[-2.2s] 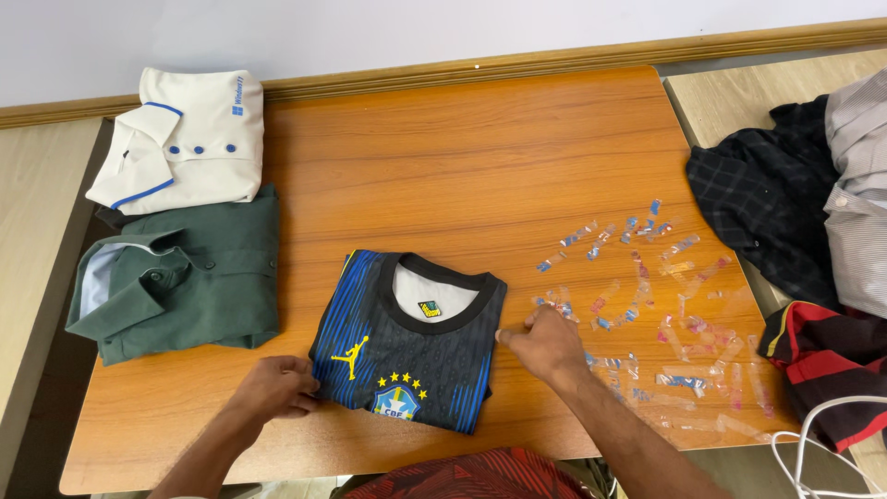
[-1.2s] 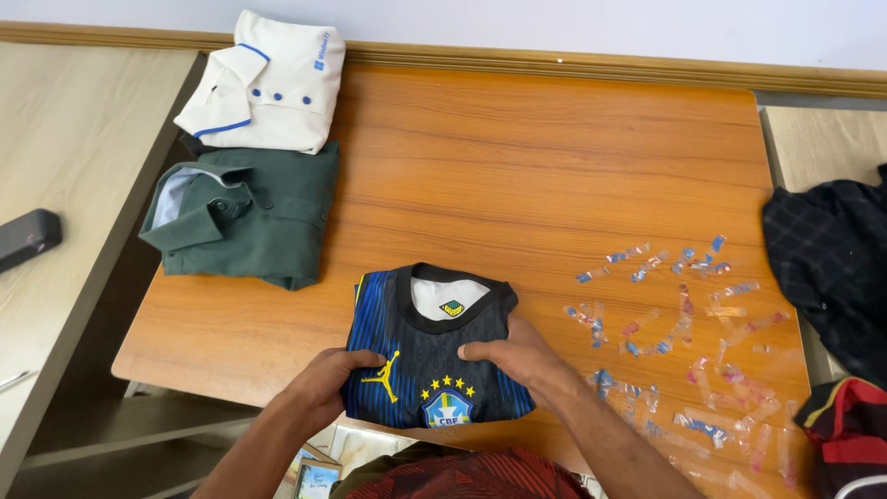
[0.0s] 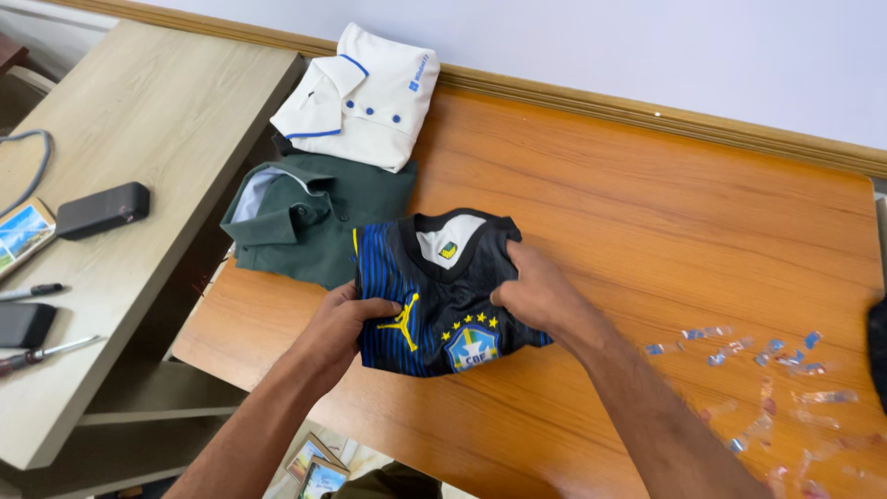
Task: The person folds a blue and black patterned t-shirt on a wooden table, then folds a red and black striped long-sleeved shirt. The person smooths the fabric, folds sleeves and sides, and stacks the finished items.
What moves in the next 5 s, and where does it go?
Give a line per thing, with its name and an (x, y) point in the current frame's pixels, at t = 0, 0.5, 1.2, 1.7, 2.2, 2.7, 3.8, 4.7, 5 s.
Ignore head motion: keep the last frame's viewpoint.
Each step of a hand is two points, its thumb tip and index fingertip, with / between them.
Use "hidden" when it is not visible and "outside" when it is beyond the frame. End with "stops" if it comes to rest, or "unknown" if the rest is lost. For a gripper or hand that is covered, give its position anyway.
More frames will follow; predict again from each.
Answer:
blue and black patterned t-shirt: (443, 294) (370, 118) stops
left hand: (393, 305)/(401, 287) (341, 183)/(345, 189) (381, 381)/(384, 381) (420, 430)/(421, 427) (421, 452)/(421, 449) (449, 460)/(446, 457) (690, 421)/(674, 416) (797, 463)/(778, 449) outside/(878, 479)
right hand: (494, 295)/(489, 255) (480, 88)/(500, 44) (571, 372)/(578, 372) (593, 383)/(604, 377) (629, 404)/(643, 402) (670, 408)/(668, 369) outside outside outside

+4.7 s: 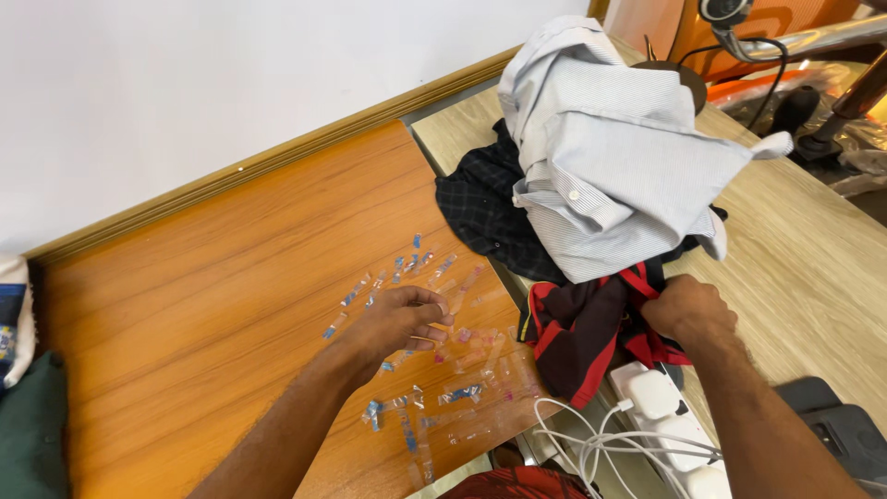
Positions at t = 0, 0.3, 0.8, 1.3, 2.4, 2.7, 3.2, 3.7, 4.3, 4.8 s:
red and black striped long-sleeved shirt: (596, 330) (636, 294) hidden (607, 327) (523, 260) (515, 245) (499, 297) (487, 319) (547, 290) (419, 196)
light grey pinstriped button shirt: (617, 152) (617, 152) (617, 152) (588, 146) (604, 122) (633, 114) (557, 149) (559, 168) (623, 143) (680, 155)
left hand: (444, 314)/(442, 312) (487, 291)/(482, 284) (587, 204)/(591, 159) (537, 291)/(550, 276) outside outside (229, 275)/(213, 268) (441, 292)/(440, 269) (461, 187)/(450, 163) (187, 67)/(134, 52)
right hand: (641, 306)/(664, 300) (729, 191)/(713, 195) (563, 184)/(553, 182) (537, 242)/(521, 188) (581, 161)/(676, 149) (637, 128)/(749, 120) (600, 192)/(683, 119) (502, 265)/(481, 192) (602, 136)/(620, 130) (805, 75)/(835, 78)

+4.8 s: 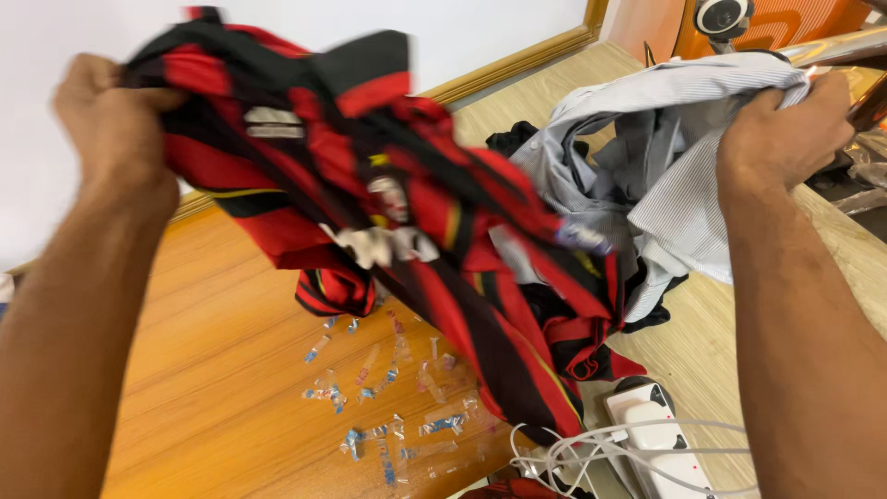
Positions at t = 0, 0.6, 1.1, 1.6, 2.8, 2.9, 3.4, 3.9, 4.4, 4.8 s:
red and black striped long-sleeved shirt: (402, 215) (303, 303) (294, 325) (239, 371) (167, 402) (173, 415) (180, 429) (115, 426) (158, 384) (170, 343)
light grey pinstriped button shirt: (665, 166) (582, 197) (553, 235) stops
left hand: (179, 102)/(128, 90) (152, 244)/(157, 255) (295, 340)/(286, 303) (212, 382)/(158, 307) outside outside/(16, 408) (110, 449)/(88, 430) outside outside (45, 383)/(58, 354)
right hand: (769, 86)/(798, 87) (494, 174)/(522, 138) (270, 280)/(305, 297) (160, 379)/(160, 358) (115, 327)/(106, 248) (65, 388)/(9, 317) (21, 382)/outside (60, 365)/(80, 347) (146, 262)/(141, 247) (103, 185)/(100, 190)

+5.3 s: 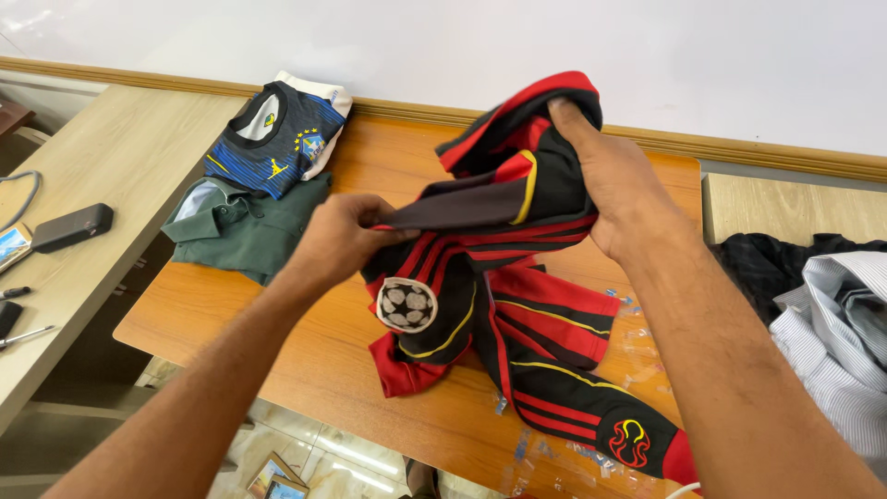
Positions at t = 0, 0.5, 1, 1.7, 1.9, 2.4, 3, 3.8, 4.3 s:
red and black striped long-sleeved shirt: (492, 243) (455, 167) (498, 283) (458, 243) (453, 265) (447, 234) (432, 234) (416, 243) (384, 249)
left hand: (407, 231)/(397, 226) (344, 46)/(350, 41) (485, 253)/(489, 174) (425, 226)/(400, 143) (436, 204)/(421, 184) (334, 119)/(325, 105) (300, 173)/(266, 159) (346, 146)/(363, 166) (264, 140)/(272, 154)
right hand: (559, 100)/(539, 129) (623, 103)/(637, 77) (487, 245)/(473, 199) (495, 158)/(482, 134) (477, 189)/(463, 153) (572, 202)/(572, 172) (576, 110)/(567, 114) (596, 256)/(588, 240) (547, 164)/(560, 130)

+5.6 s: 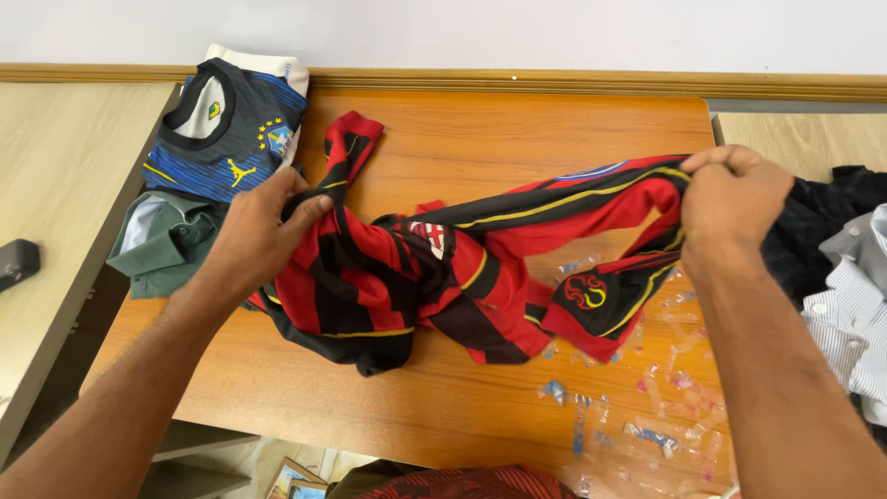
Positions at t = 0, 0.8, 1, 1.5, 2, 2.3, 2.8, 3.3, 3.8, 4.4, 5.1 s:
red and black striped long-sleeved shirt: (409, 277) (467, 295) (485, 286) (472, 256) (464, 232) (488, 222) (475, 201) (449, 174) (489, 228) (493, 267) (493, 276)
left hand: (328, 203)/(303, 200) (477, 216)/(441, 194) (455, 249)/(429, 232) (411, 208)/(393, 200) (406, 120)/(404, 115) (439, 181)/(403, 138) outside/(391, 21) outside (291, 190)/(283, 168) (350, 334)/(363, 312) (378, 325)/(383, 308)
right hand: (703, 175)/(687, 161) (480, 221)/(480, 195) (525, 193)/(507, 176) (524, 137)/(512, 126) (549, 149)/(553, 140) (598, 73)/(573, 75) (591, 172)/(612, 151) (681, 165)/(681, 135) (758, 130)/(750, 123) (673, 313)/(657, 293) (594, 305)/(572, 288)

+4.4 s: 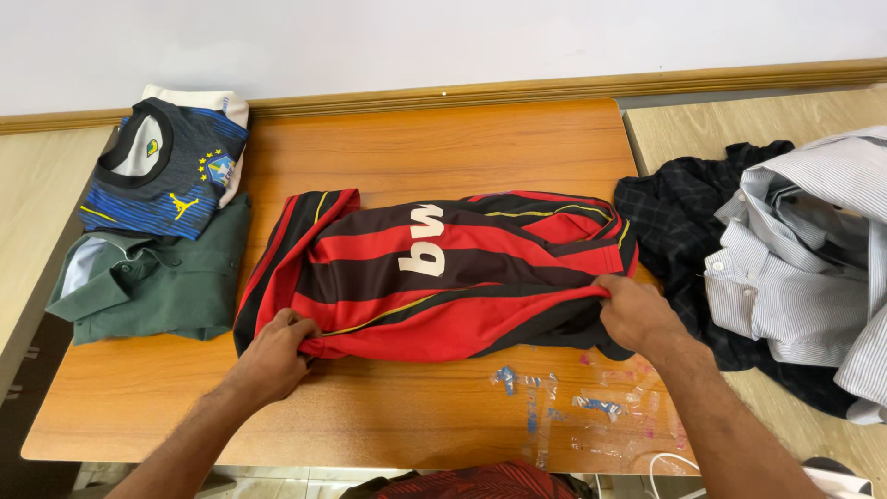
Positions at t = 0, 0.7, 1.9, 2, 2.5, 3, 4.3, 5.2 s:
red and black striped long-sleeved shirt: (443, 274) (445, 283) (433, 330) (426, 316) (426, 304) (448, 260) (445, 274) (451, 282)
left hand: (302, 356)/(314, 331) (331, 343)/(335, 326) (262, 366)/(251, 343) (244, 327)/(236, 302) (100, 296)/(128, 286) (179, 83)/(155, 28) (291, 341)/(304, 335) (291, 362)/(255, 338)
right hand: (611, 302)/(597, 284) (540, 302)/(519, 287) (652, 220)/(632, 210) (669, 199)/(652, 189) (719, 226)/(694, 231) (665, 135)/(712, 99) (618, 344)/(654, 331) (651, 307)/(651, 296)

